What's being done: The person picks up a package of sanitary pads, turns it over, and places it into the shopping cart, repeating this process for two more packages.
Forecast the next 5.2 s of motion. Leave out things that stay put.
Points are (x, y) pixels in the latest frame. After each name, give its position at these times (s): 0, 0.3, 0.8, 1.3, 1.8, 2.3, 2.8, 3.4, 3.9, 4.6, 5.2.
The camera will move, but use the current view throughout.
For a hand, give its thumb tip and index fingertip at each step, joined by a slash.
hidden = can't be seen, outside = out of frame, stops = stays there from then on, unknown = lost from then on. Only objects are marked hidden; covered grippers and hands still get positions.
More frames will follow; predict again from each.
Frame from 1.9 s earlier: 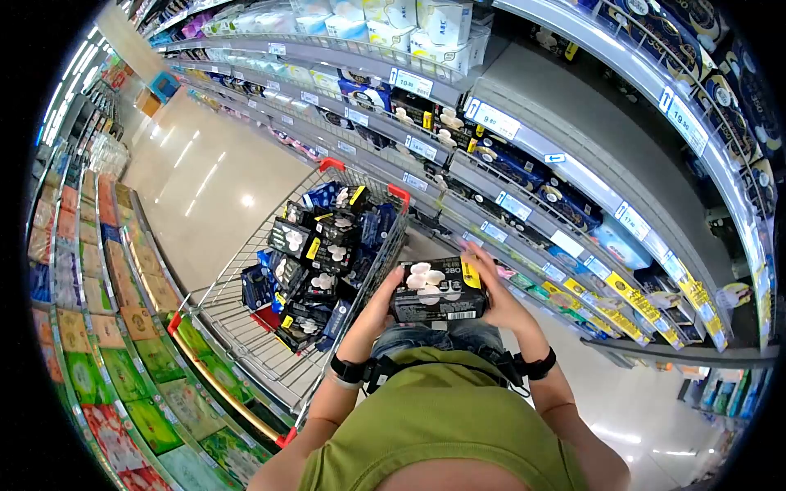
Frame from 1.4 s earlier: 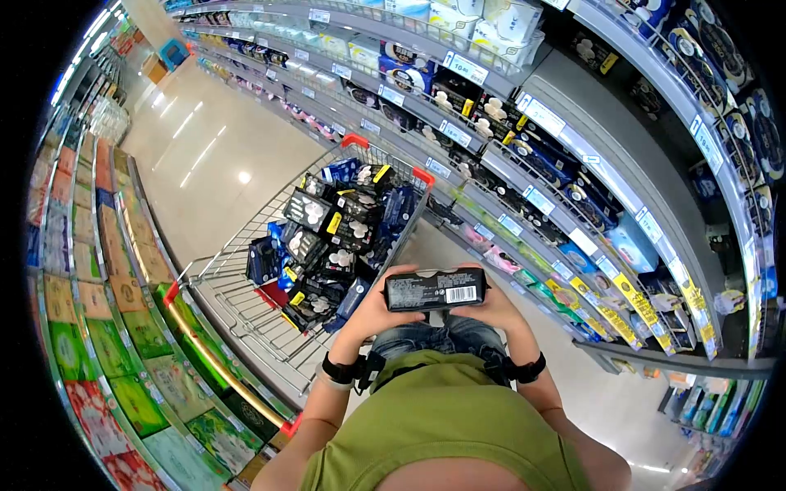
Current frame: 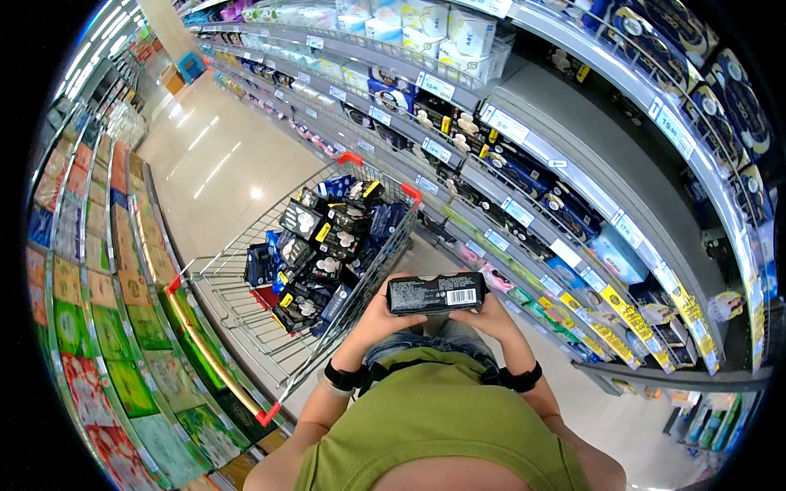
black sanitary pad package with cotton print: (435, 293) (454, 289) (461, 289) (466, 278) (451, 263) (456, 250) (454, 250) (456, 258) (461, 239) (467, 250) (488, 245)
left hand: (424, 317)/(413, 278) (442, 312)/(434, 271) (447, 312)/(440, 273) (450, 301)/(446, 259) (440, 287)/(431, 246) (429, 270)/(420, 225) (410, 236)/(424, 240) (409, 225)/(427, 234) (445, 257)/(426, 214) (451, 283)/(432, 215) (489, 282)/(486, 201)
right hand: (449, 314)/(457, 273) (466, 310)/(476, 270) (472, 310)/(481, 268) (476, 300)/(484, 260) (466, 284)/(468, 243) (468, 272)/(473, 234) (481, 270)/(483, 234) (476, 273)/(485, 222) (477, 268)/(474, 246) (496, 251)/(489, 240) (494, 227)/(469, 220)

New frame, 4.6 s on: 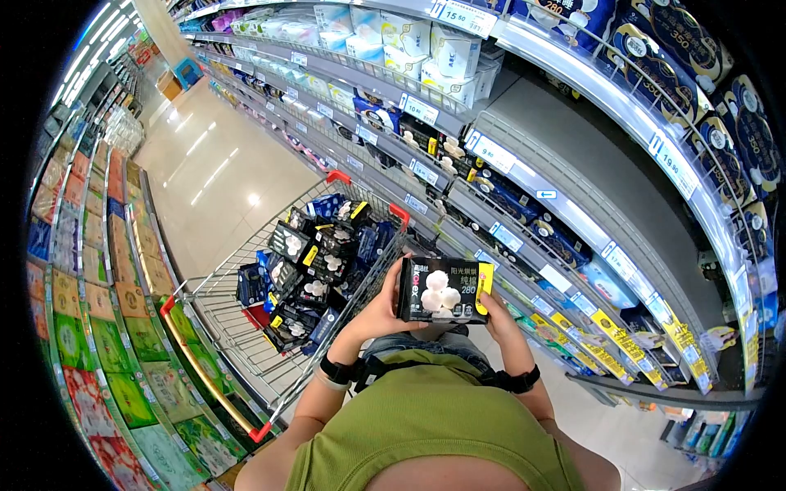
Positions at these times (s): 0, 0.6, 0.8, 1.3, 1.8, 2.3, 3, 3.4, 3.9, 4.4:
black sanitary pad package with cotton print: (446, 290) (466, 290) (467, 295) (439, 280) (426, 296) (395, 297) (374, 300) (433, 306) (486, 319) (433, 333)
left hand: (425, 327)/(410, 255) (463, 330)/(461, 252) (456, 322)/(458, 254) (415, 312)/(399, 255) (409, 330)/(382, 255) (378, 328)/(357, 261) (361, 329)/(326, 275) (430, 342)/(385, 290) (481, 356)/(450, 297) (424, 376)/(400, 316)
right hand: (477, 289)/(472, 274) (475, 267)/(449, 258) (482, 268)/(455, 257) (499, 261)/(463, 257) (466, 298)/(456, 281) (443, 291)/(423, 287) (412, 285)/(397, 287) (468, 285)/(450, 287) (517, 302)/(503, 296) (463, 315)/(444, 309)

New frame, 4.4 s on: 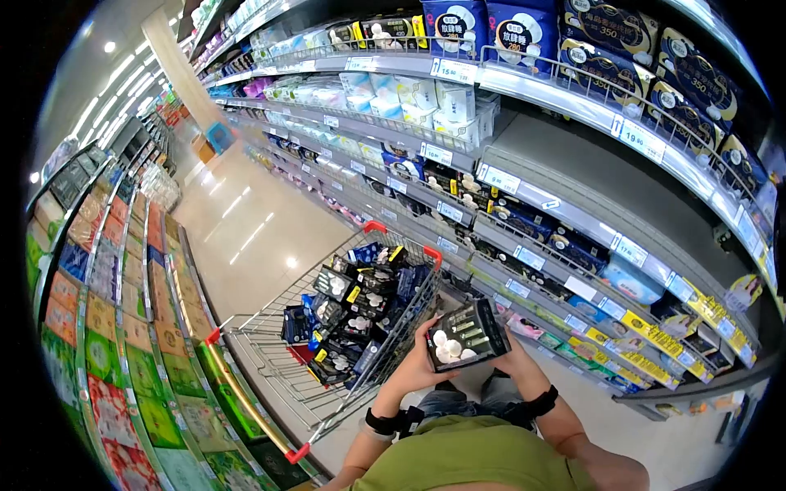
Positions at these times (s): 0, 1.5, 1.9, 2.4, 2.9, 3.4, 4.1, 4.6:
black sanitary pad package with cotton print: (465, 335) (554, 163) hidden hidden hidden hidden (549, 112) (549, 112)
left hand: (459, 371)/(434, 316) (553, 143)/(546, 123) unknown
right hand: (492, 320)/(475, 317) (602, 137)/(609, 128) (622, 148)/(634, 142) (608, 136)/(620, 130) (606, 141)/(617, 131) (577, 139)/(576, 117) (488, 236)/(471, 227) (349, 282)/(351, 287)

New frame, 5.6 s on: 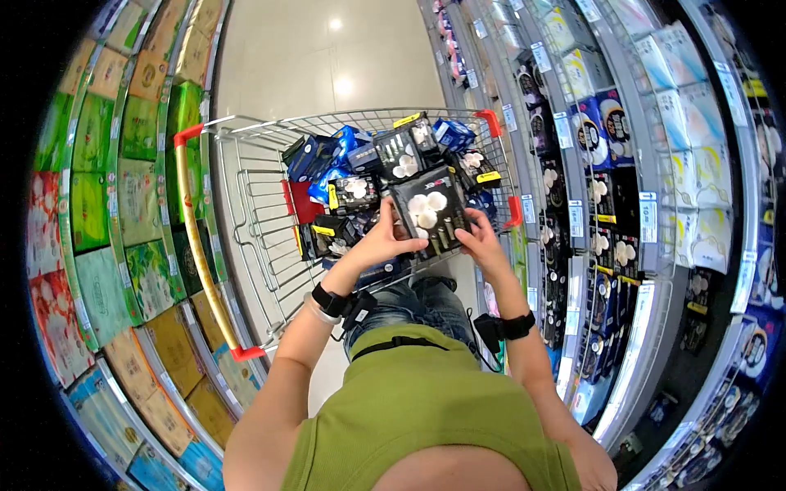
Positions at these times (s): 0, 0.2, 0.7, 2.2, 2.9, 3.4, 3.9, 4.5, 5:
black sanitary pad package with cotton print: (431, 214) (486, 242) (581, 317) (651, 384) (648, 369) (647, 375) (642, 373) stops
left hand: (426, 238)/(397, 192) (451, 223)/(432, 177) (552, 297)/(541, 246) (639, 367)/(664, 327) (632, 356)/(650, 319) (631, 363)/(650, 325) (624, 358)/(646, 320) stops
right hand: (458, 229)/(463, 210) (513, 249)/(514, 225) (598, 324)/(599, 290) (635, 391)/(645, 376) (633, 379)/(645, 367) (630, 385)/(642, 372) (627, 381)/(640, 370) stops

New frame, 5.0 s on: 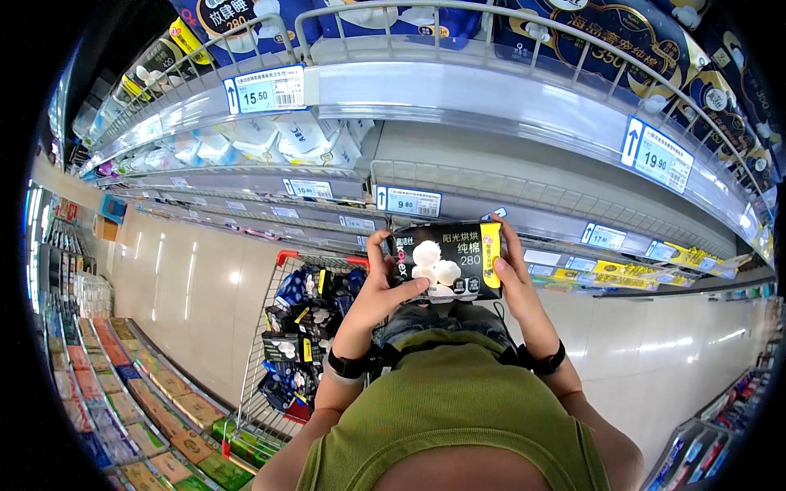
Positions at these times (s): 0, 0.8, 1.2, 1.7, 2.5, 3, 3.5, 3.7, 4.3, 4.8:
black sanitary pad package with cotton print: (446, 260) (445, 263) (447, 264) (459, 238) (485, 176) (489, 183) (502, 276) (474, 262) (465, 235) (461, 234)
left hand: (425, 279)/(391, 227) (425, 283)/(391, 230) (427, 282)/(393, 230) (438, 256)/(402, 197) (468, 180)/(441, 120) (457, 170)/(435, 125) (472, 225)/(498, 225) (483, 246)/(504, 240) (440, 238)/(436, 214) (439, 240)/(436, 215)
right hand: (493, 257)/(498, 215) (497, 254)/(499, 217) (497, 256)/(499, 220) (509, 238)/(515, 196) (538, 180)/(549, 150) (542, 191)/(557, 152) (525, 247)/(522, 169) (517, 251)/(507, 195) (525, 236)/(530, 191) (520, 234)/(523, 193)

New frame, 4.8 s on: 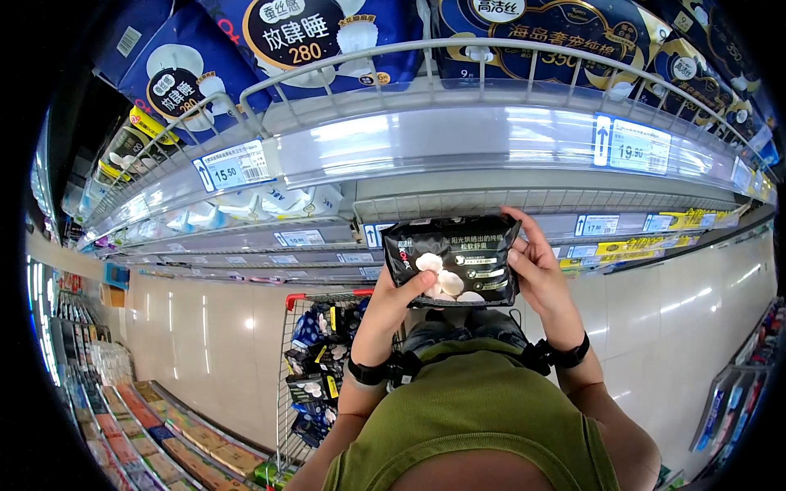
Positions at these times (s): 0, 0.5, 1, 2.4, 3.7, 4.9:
black sanitary pad package with cotton print: (451, 260) (448, 260) (447, 262) (470, 180) (412, 92) (417, 90)
left hand: (431, 271)/(424, 246) (427, 270)/(421, 247) (426, 272)/(421, 249) (426, 226)/(408, 183) (411, 242)/(416, 226) (338, 354)/(335, 370)
right hand: (508, 249)/(504, 207) (503, 249)/(501, 207) (502, 252)/(499, 211) (495, 211)/(505, 151) (411, 121)/(389, 91) (378, 333)/(376, 336)

